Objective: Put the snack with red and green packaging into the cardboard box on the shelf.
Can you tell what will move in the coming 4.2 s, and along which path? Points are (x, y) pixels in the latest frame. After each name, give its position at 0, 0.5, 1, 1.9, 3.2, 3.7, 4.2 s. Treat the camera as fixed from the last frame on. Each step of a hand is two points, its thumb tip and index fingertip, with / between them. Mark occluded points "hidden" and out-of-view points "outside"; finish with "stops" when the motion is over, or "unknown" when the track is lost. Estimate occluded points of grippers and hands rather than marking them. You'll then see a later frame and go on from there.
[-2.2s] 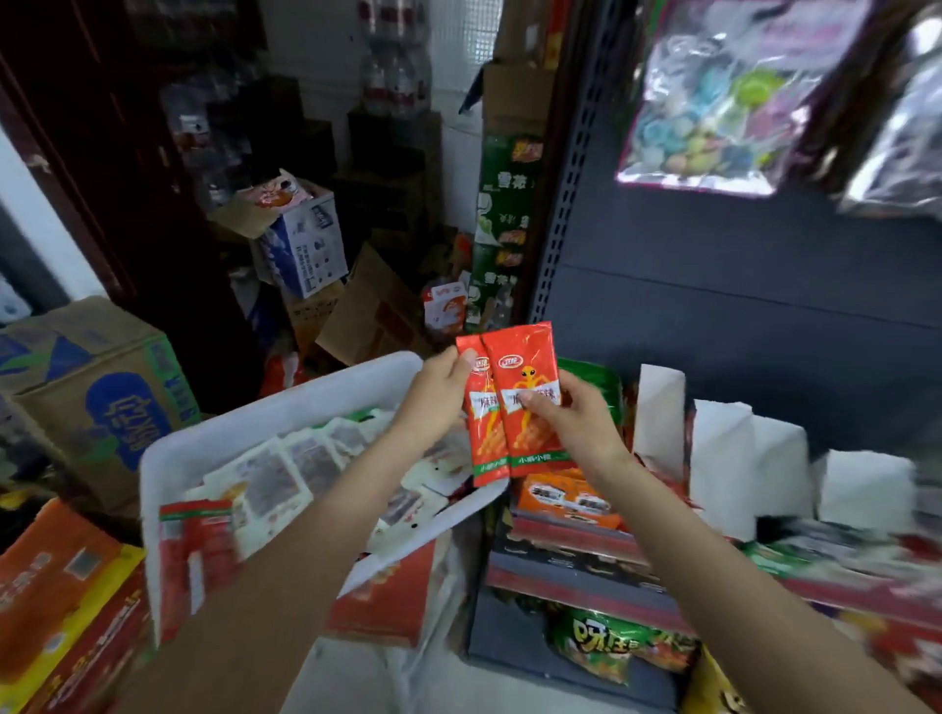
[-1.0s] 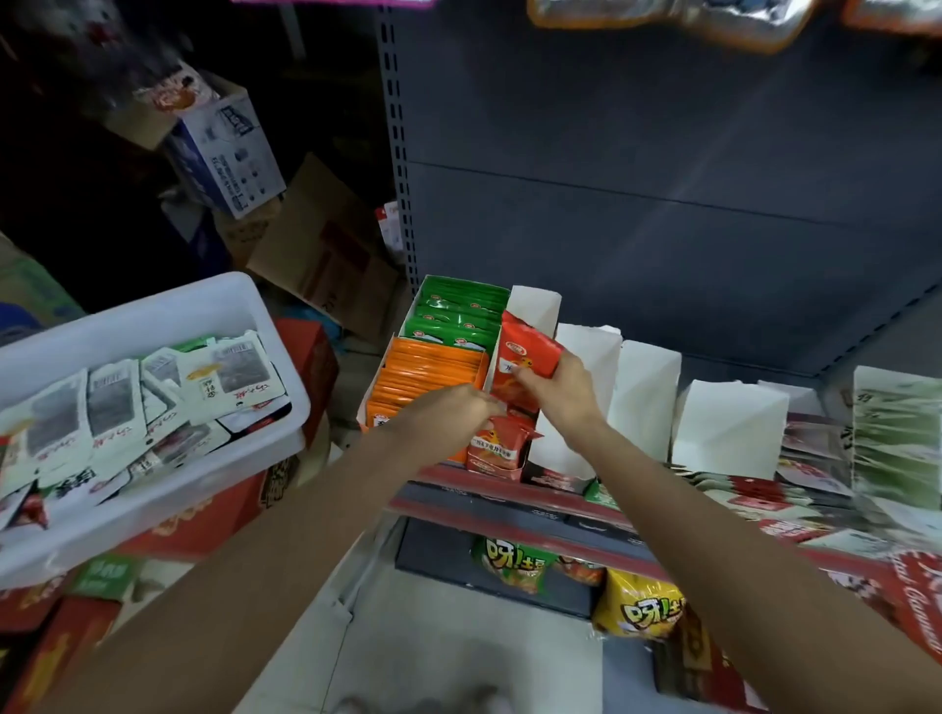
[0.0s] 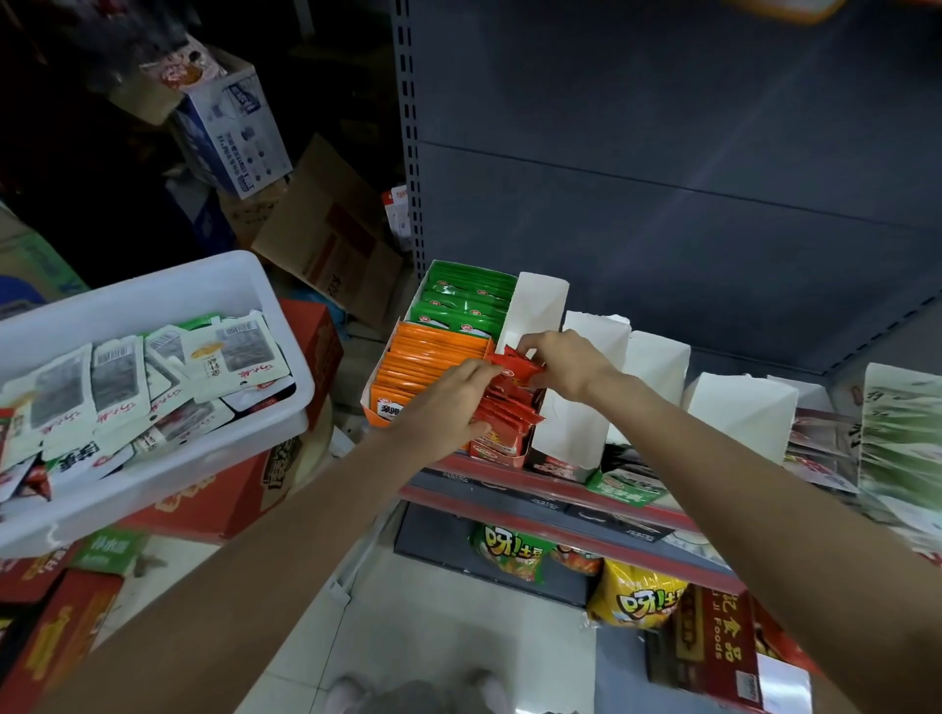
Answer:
pale green enoki mushroom packets: hidden hidden hidden (94, 370) (554, 339) (788, 402) (747, 447)
left hand: (494, 421)/(506, 354) (453, 376)/(463, 338) (64, 393)/(50, 354) (56, 382)/(95, 362) (518, 364)/(531, 345) (730, 395)/(741, 382) (707, 435)/(710, 425)
right hand: (530, 381)/(516, 361) (506, 348)/(486, 334) (193, 376)/(204, 338) (131, 358)/(137, 360) (576, 345)/(564, 327) (828, 411)/(820, 385) (793, 440)/(783, 435)

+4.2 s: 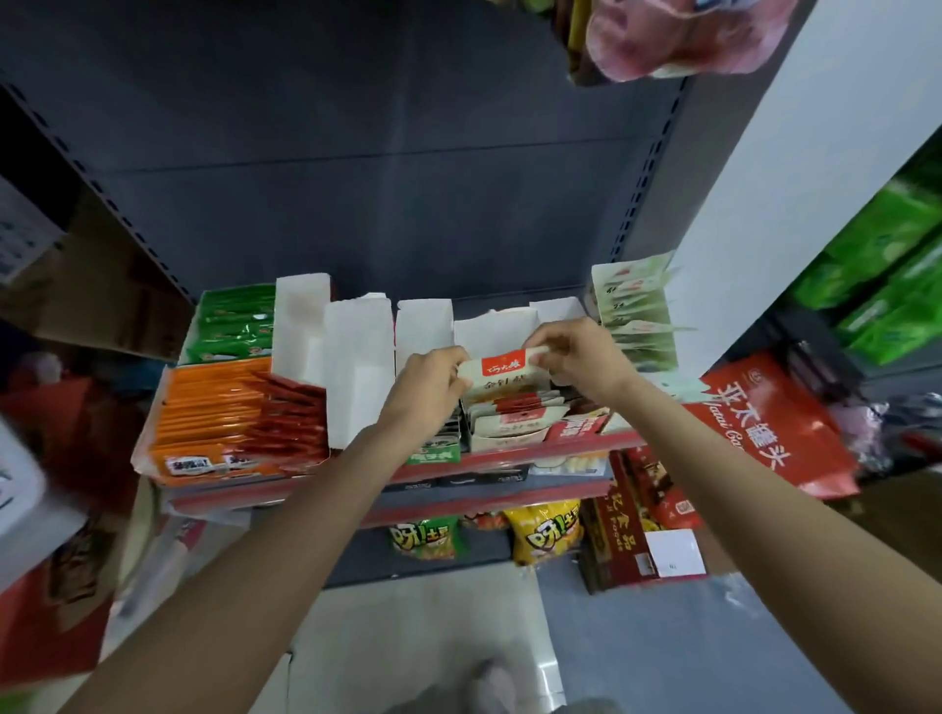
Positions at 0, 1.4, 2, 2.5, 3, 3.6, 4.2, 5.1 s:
single red snack packet: outside outside outside outside outside outside (107, 430) (398, 336)
pale green enoki mushroom packets: hidden outside outside outside outside outside (238, 359) (502, 371)
left hand: (466, 378)/(471, 366) outside outside outside outside outside (91, 368)/(102, 371) (391, 320)/(389, 311)
right hand: (533, 355)/(525, 354) outside outside outside outside outside (225, 349)/(234, 349) (521, 375)/(523, 373)

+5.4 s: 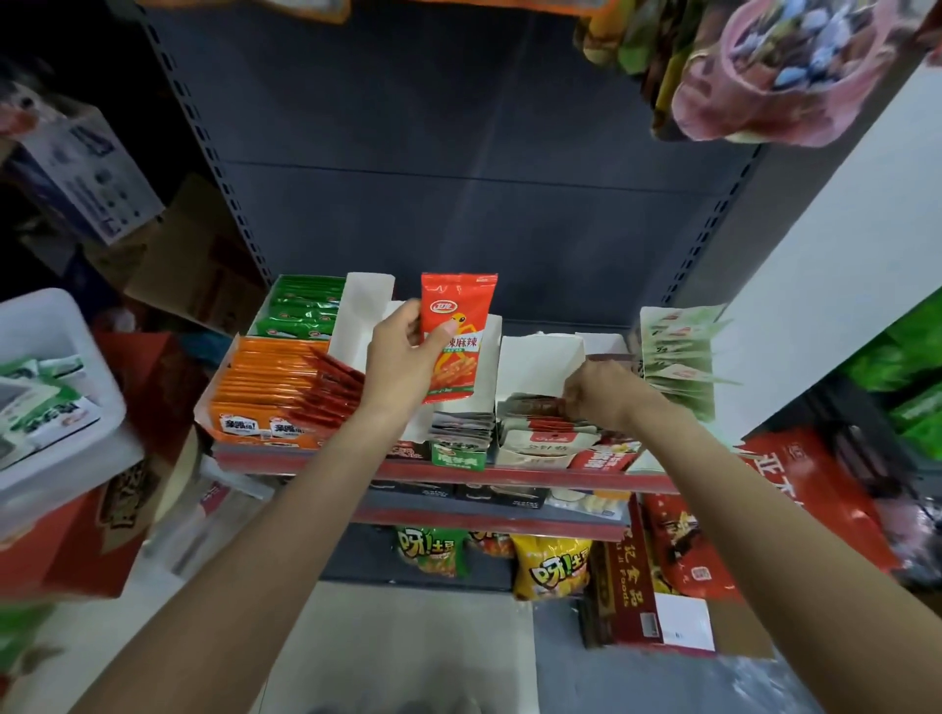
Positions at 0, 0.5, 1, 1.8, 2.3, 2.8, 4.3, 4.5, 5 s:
single red snack packet: (455, 334) (420, 337) (337, 317) hidden hidden hidden hidden hidden hidden
pale green enoki mushroom packets: outside outside outside outside outside outside (109, 292) (325, 276) (546, 343)
left hand: (454, 315)/(450, 308) (418, 320)/(419, 301) (294, 351)/(301, 331) (221, 330)/(225, 325) outside outside (87, 318)/(82, 300) (288, 298)/(281, 294) (511, 360)/(509, 348)
right hand: (564, 402)/(566, 404) (429, 344)/(421, 322) (348, 320)/(339, 319) (261, 318)/(276, 331) outside outside/(18, 402) (150, 315)/(156, 286) (360, 314)/(356, 283) (576, 368)/(568, 344)

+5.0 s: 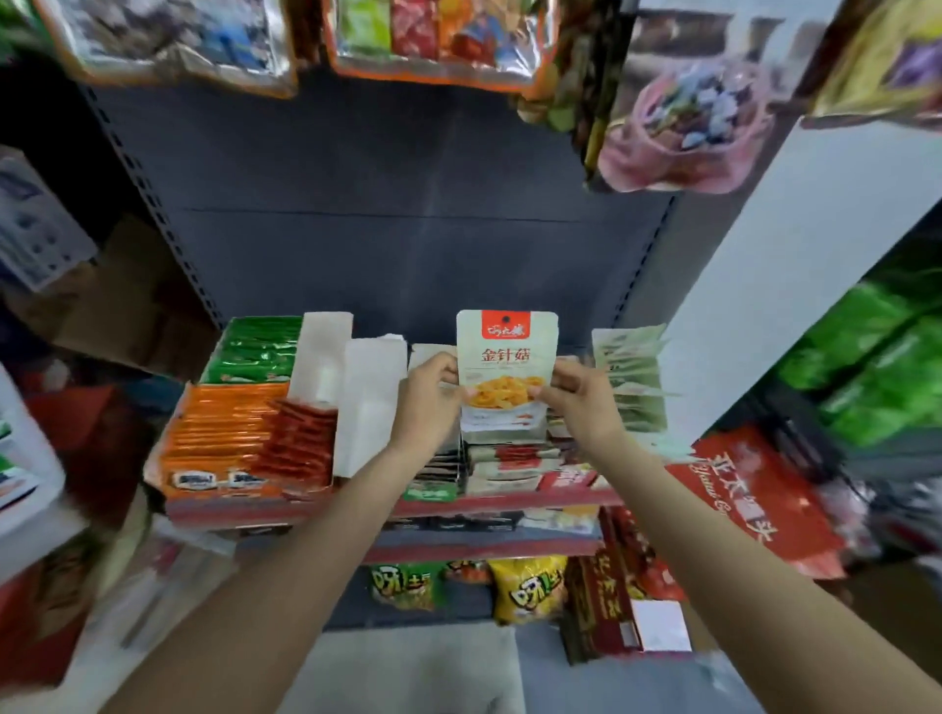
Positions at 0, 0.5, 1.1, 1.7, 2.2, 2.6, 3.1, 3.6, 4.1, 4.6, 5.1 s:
pale green enoki mushroom packets: (505, 371) (509, 412) hidden hidden hidden hidden hidden hidden hidden hidden hidden
pale green enoki mushroom packets: outside outside outside outside outside outside outside (297, 338) (524, 347) (513, 384) (498, 427)
left hand: (473, 389)/(470, 378) (474, 409)/(475, 402) (398, 386)/(408, 381) outside outside outside outside (271, 375)/(285, 362) (485, 357)/(483, 337) (479, 374)/(475, 381) (478, 403)/(482, 399)
right hand: (535, 392)/(526, 369) (539, 404)/(534, 408) (439, 378)/(428, 372) outside outside outside outside (257, 337)/(288, 320) (540, 354)/(532, 364) (530, 377)/(539, 395) (515, 405)/(509, 408)

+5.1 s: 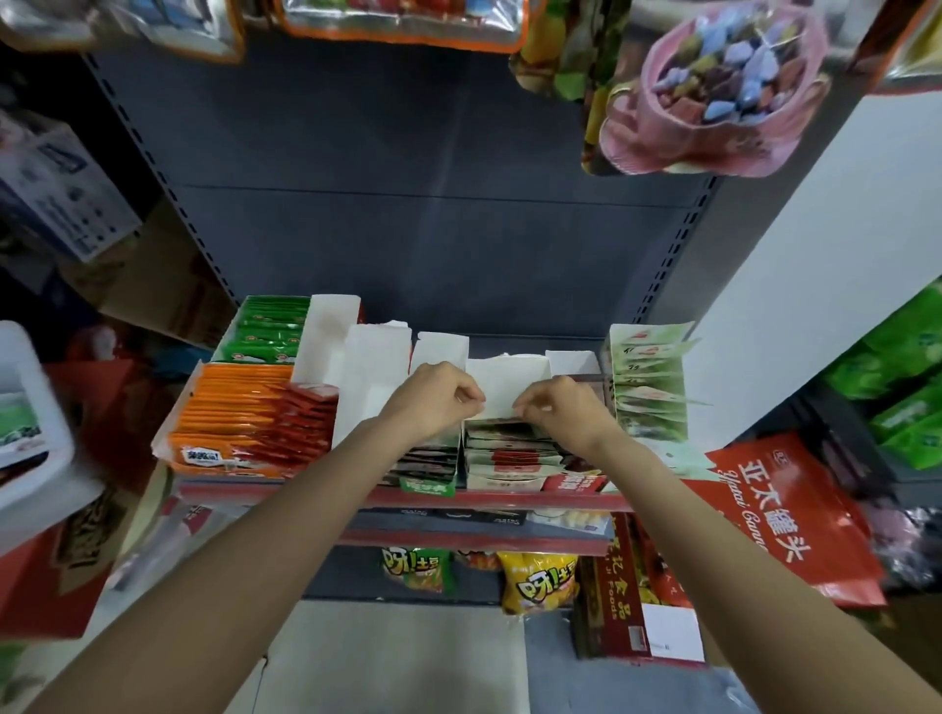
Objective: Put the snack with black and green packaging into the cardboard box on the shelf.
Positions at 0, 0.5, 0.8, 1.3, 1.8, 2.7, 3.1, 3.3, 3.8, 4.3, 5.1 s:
green and white konjac snack packets: outside outside outside outside outside outside outside (125, 387) (519, 360) (432, 377) (430, 425)
left hand: (479, 401)/(485, 397) (164, 374)/(172, 372) outside outside outside outside outside (103, 391)/(106, 369) (498, 367)/(486, 339) (417, 377)/(393, 369) (407, 410)/(416, 413)
right hand: (519, 405)/(513, 408) (219, 379)/(219, 375) outside outside outside outside outside (126, 410)/(121, 371) (520, 389)/(520, 364) (436, 400)/(443, 392) (453, 417)/(445, 424)

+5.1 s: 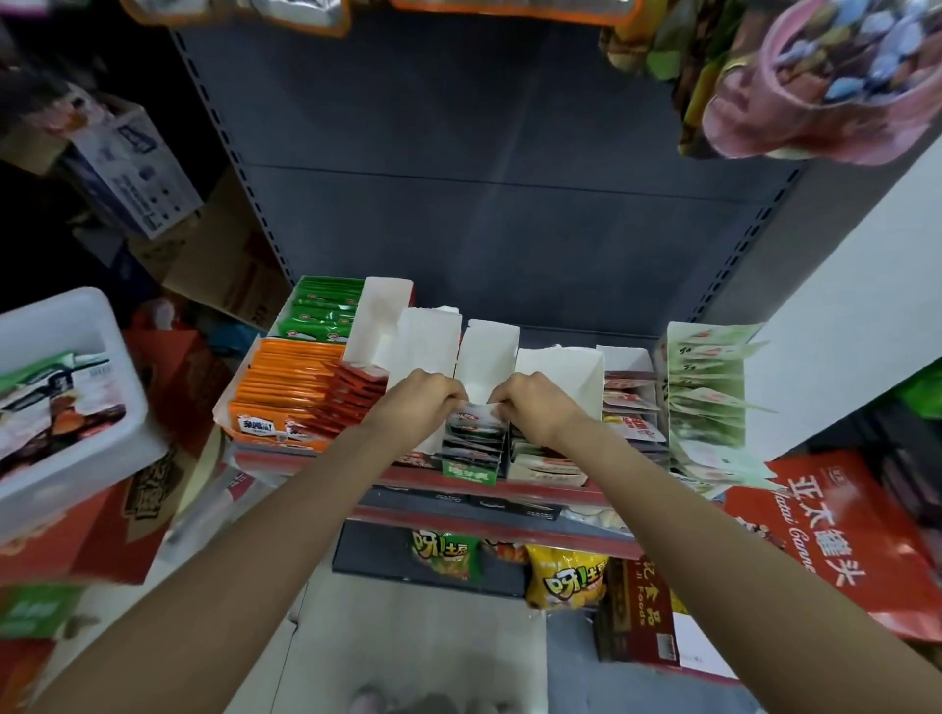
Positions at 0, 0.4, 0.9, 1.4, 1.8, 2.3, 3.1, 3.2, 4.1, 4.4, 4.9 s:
green and white konjac snack packets: outside outside outside outside outside outside (194, 352) (268, 342) (476, 398) (471, 407) hidden
left hand: (455, 395)/(464, 399) (407, 373)/(415, 364) outside outside outside outside (171, 388)/(187, 360) (239, 378)/(246, 348) (454, 452)/(464, 402) (453, 455)/(459, 402) (344, 367)/(354, 353)
right hand: (501, 405)/(492, 412) (451, 381)/(441, 375) (35, 421)/(48, 398) outside outside outside (160, 338)/(157, 328) (250, 333)/(245, 318) (484, 391)/(491, 407) (486, 404)/(485, 415) (382, 373)/(372, 371)

